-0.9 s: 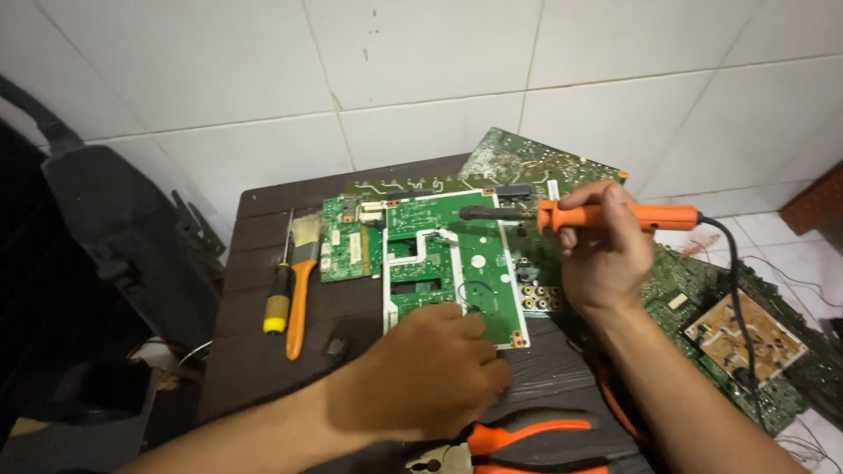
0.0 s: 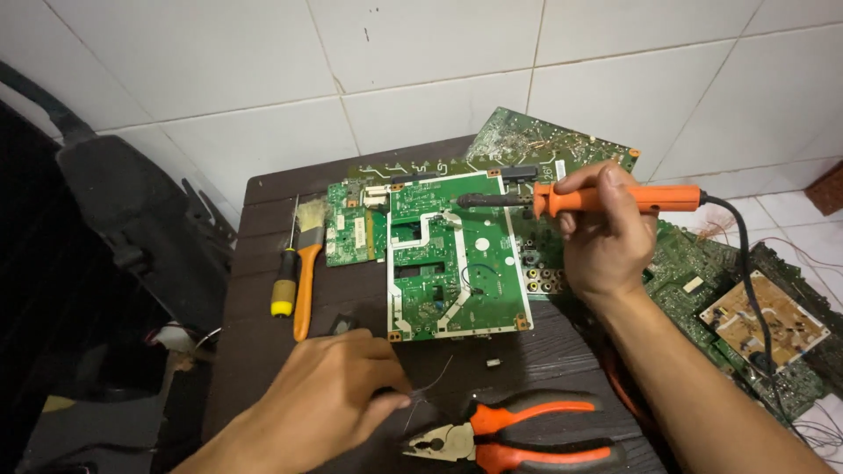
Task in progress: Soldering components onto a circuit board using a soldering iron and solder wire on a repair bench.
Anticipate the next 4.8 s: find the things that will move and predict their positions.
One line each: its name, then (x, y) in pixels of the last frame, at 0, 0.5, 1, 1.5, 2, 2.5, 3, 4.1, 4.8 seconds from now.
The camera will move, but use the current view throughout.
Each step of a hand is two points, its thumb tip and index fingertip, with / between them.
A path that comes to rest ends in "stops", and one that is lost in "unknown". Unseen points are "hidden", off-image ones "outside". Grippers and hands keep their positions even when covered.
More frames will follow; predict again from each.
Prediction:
orange soldering iron: (580, 200) (580, 199) (579, 200) (575, 202) (559, 208) (554, 212) stops
thin solder wire: (427, 387) (429, 395) (422, 291) (414, 190) (415, 209) (411, 205) stops
left hand: (412, 403)/(403, 396) (401, 403)/(396, 403) (389, 190)/(416, 190) (398, 196)/(407, 194) (401, 204)/(399, 203) (398, 197)/(390, 202) stops
right hand: (608, 174)/(571, 189) (606, 174)/(572, 190) (620, 173)/(570, 187) (613, 176)/(565, 188) (596, 182)/(552, 198) (589, 190)/(549, 203) (583, 190)/(545, 202) (578, 192)/(543, 205) (576, 189)/(541, 205)

